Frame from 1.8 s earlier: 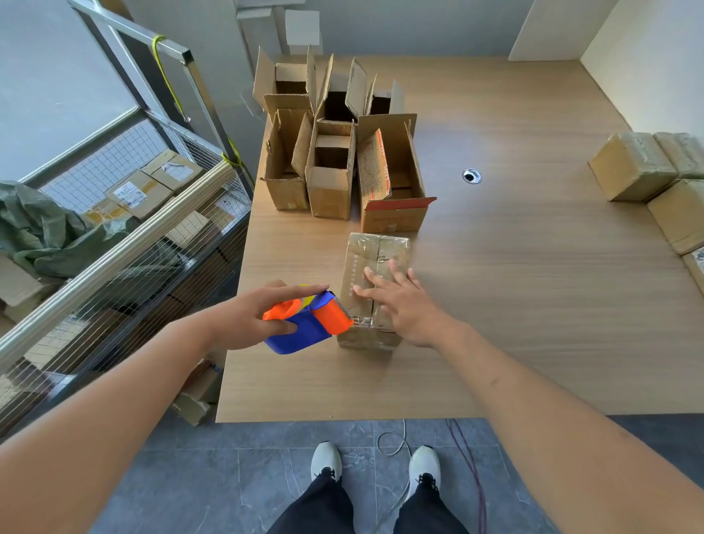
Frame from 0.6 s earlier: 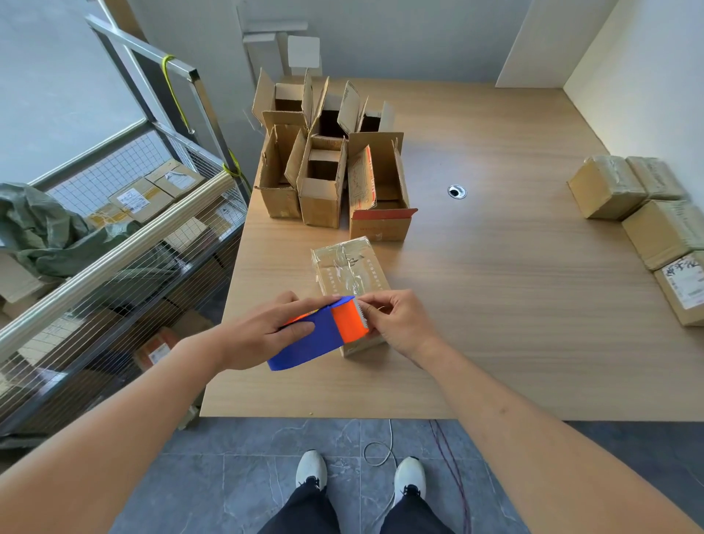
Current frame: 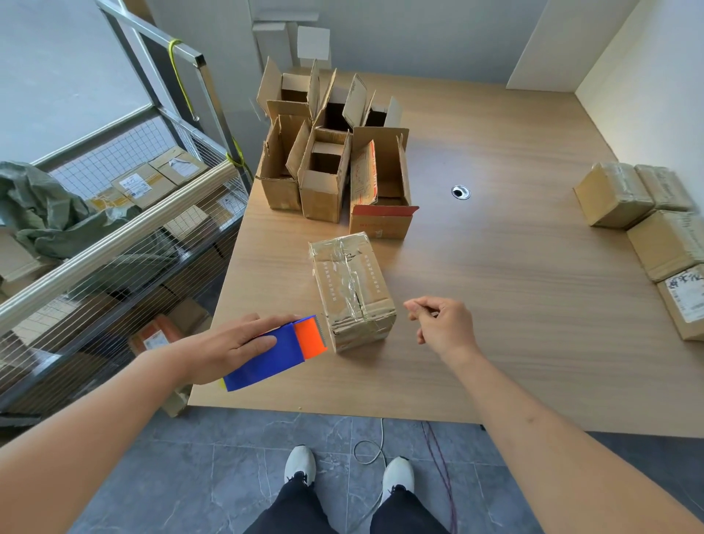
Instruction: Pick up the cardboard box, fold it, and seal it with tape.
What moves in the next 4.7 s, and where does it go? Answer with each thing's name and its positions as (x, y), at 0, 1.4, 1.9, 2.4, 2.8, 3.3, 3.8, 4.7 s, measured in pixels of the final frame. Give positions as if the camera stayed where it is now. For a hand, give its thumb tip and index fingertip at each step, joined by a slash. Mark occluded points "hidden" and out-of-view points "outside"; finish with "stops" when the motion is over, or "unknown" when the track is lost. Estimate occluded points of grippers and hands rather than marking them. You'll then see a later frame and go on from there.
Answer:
blue and orange tape dispenser: (273, 353) (282, 357) (265, 351) (274, 331) (282, 339) (267, 336) stops
left hand: (275, 336)/(295, 314) (283, 338)/(299, 321) (269, 331)/(281, 311) (294, 333)/(293, 303) (286, 311)/(290, 289) (326, 309)/(332, 293) (347, 338)/(340, 293) (376, 326)/(378, 289)
right hand: (411, 305)/(406, 308) (340, 320)/(330, 291) (327, 322)/(325, 293) (327, 329)/(328, 300) (327, 327)/(332, 298) (353, 339)/(353, 285) (367, 326)/(359, 296) (400, 323)/(398, 304)

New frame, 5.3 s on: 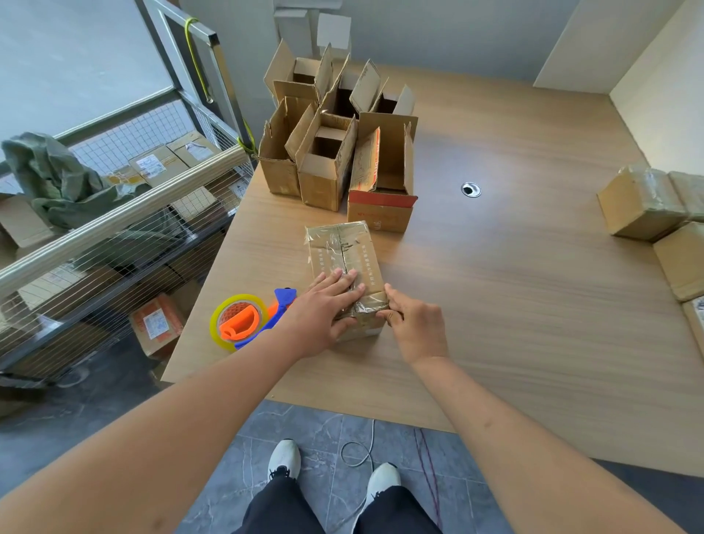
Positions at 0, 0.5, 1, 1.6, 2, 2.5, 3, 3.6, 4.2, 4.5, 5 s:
taped plain brown cardboard box: (348, 279) (351, 282) (363, 299) (368, 291) (363, 286) (369, 283) (366, 276) (368, 275) (362, 279) stops
left hand: (357, 316)/(363, 277) (355, 322)/(361, 268) (345, 289)/(362, 269) (338, 310)/(346, 291) (342, 330)/(341, 300) (343, 327)/(347, 293) (335, 310)/(350, 295) (329, 306)/(350, 288) (325, 327)/(341, 300) (324, 325)/(343, 300) (291, 297)/(312, 268)
right hand: (380, 313)/(387, 283) (389, 318)/(386, 291) (373, 316)/(380, 288) (382, 294)/(385, 262) (385, 290)/(383, 259) (356, 326)/(357, 291) (367, 326)/(358, 279) (365, 331)/(367, 284) (374, 331)/(370, 292) (361, 324)/(367, 288) (313, 315)/(362, 282)

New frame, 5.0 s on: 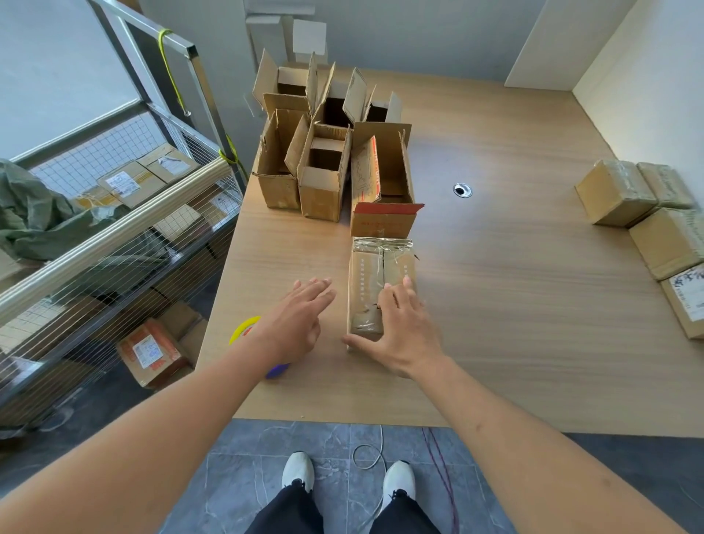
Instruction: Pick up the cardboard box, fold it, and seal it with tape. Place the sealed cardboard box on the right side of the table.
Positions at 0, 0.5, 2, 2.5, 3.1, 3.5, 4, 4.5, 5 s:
taped plain brown cardboard box: (382, 292) (387, 290) outside outside (643, 249) (625, 251) (641, 243) stops
left hand: (314, 316)/(332, 285) (308, 304)/(312, 274) outside/(689, 200) outside (658, 211)/(645, 193) (629, 223)/(617, 205) (663, 209)/(651, 186) outside/(690, 156) (647, 199)/(608, 171)
right hand: (344, 334)/(384, 294) (343, 311)/(377, 267) outside outside (682, 238)/(696, 211) (658, 240)/(670, 217) (696, 211)/(689, 197) outside (691, 182)/(652, 171)

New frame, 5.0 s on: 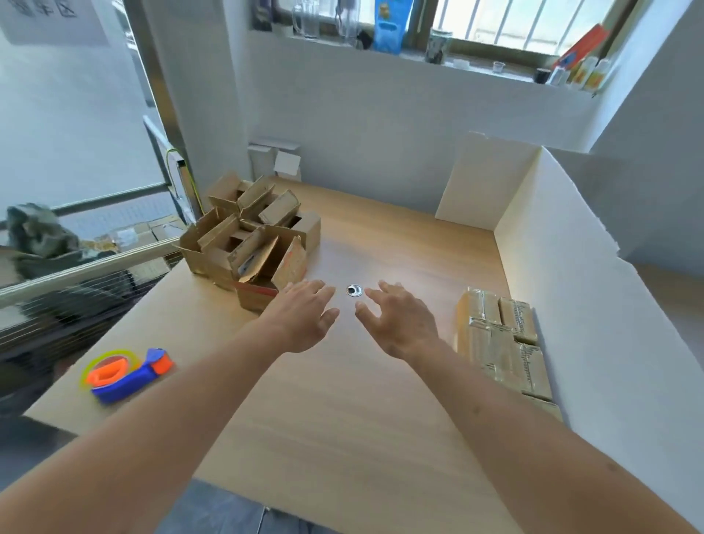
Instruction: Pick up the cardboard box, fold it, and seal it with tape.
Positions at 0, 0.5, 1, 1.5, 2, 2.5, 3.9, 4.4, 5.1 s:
cardboard box with red print and red flaps: (273, 273) (273, 273) (273, 270) (276, 276) (264, 320) (253, 354) (242, 357) (237, 366) (233, 364)
left hand: (337, 308)/(333, 285) (211, 282)/(217, 265) (216, 277)/(223, 264) (225, 277)/(234, 266) (219, 302)/(243, 287) (212, 343)/(228, 336) (199, 367)/(210, 347) (200, 364)/(193, 359) (161, 350)/(161, 336)
right hand: (361, 301)/(367, 291) (237, 282)/(253, 287) (236, 287)/(248, 275) (252, 298)/(251, 297) (260, 342)/(252, 336) (289, 357)/(277, 355) (251, 330)/(272, 301) (243, 333)/(250, 333) (229, 363)/(238, 350)

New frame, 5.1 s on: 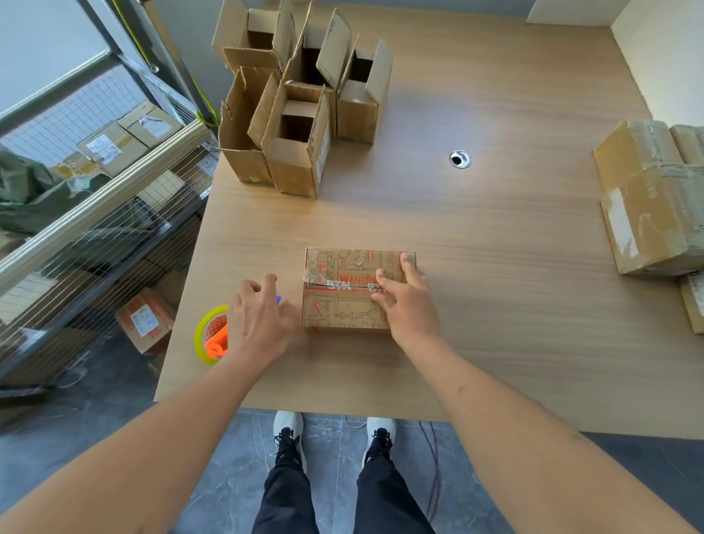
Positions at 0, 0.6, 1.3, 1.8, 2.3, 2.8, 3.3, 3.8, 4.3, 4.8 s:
blue and orange tape dispenser: (233, 330) (233, 324) (309, 299) (310, 298) (311, 305) (312, 314) (316, 310) (318, 308) (314, 308) (311, 309)
cardboard box with red print and red flaps: (359, 290) (351, 294) (342, 309) (348, 310) (348, 310) (348, 310) (348, 310) (348, 310) (351, 309) (342, 308)
left hand: (285, 300)/(273, 282) (256, 345)/(244, 289) (286, 328)/(336, 300) (291, 327)/(338, 299) (309, 328)/(331, 298) (305, 330)/(330, 302) (308, 330)/(332, 301) stops
right hand: (376, 295)/(376, 276) (368, 301)/(371, 280) (372, 305)/(364, 286) (358, 304)/(351, 299) (365, 305)/(360, 301) (417, 317)/(415, 315) (415, 301)/(414, 303) (402, 305)/(402, 301) (407, 296)/(398, 296) (381, 284)/(388, 266)

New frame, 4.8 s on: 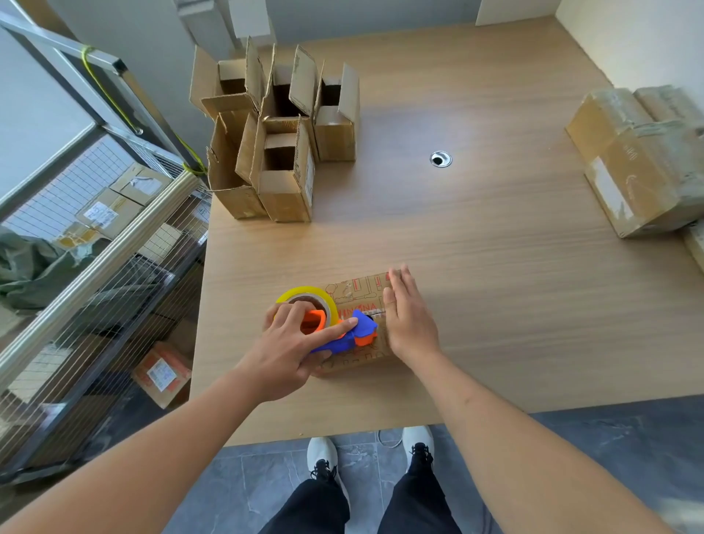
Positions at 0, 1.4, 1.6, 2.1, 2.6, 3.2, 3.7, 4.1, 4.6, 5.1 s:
blue and orange tape dispenser: (324, 324) (265, 349) (274, 352) (244, 368) (274, 365) (242, 341) (277, 351) (318, 369) (332, 394) (276, 409)
cardboard box with red print and red flaps: (354, 320) (365, 318) (378, 314) (376, 314) (376, 315) (350, 300) stops
left hand: (327, 345)/(349, 314) (266, 341)/(287, 321) (277, 342)/(303, 320) (251, 364)/(270, 340) (291, 338)/(307, 325) (245, 344)/(256, 294) (270, 365)/(293, 319) (309, 384)/(334, 337) (319, 401)/(346, 351) (276, 409)/(300, 360)
right hand: (388, 289)/(391, 271) (382, 292)/(387, 261) (328, 310)/(337, 279) (328, 310)/(336, 277) (314, 326)/(333, 277) (352, 354)/(304, 316) (316, 326)/(308, 319) (358, 331)/(348, 343) (366, 351)/(359, 345) (408, 334)/(406, 335)

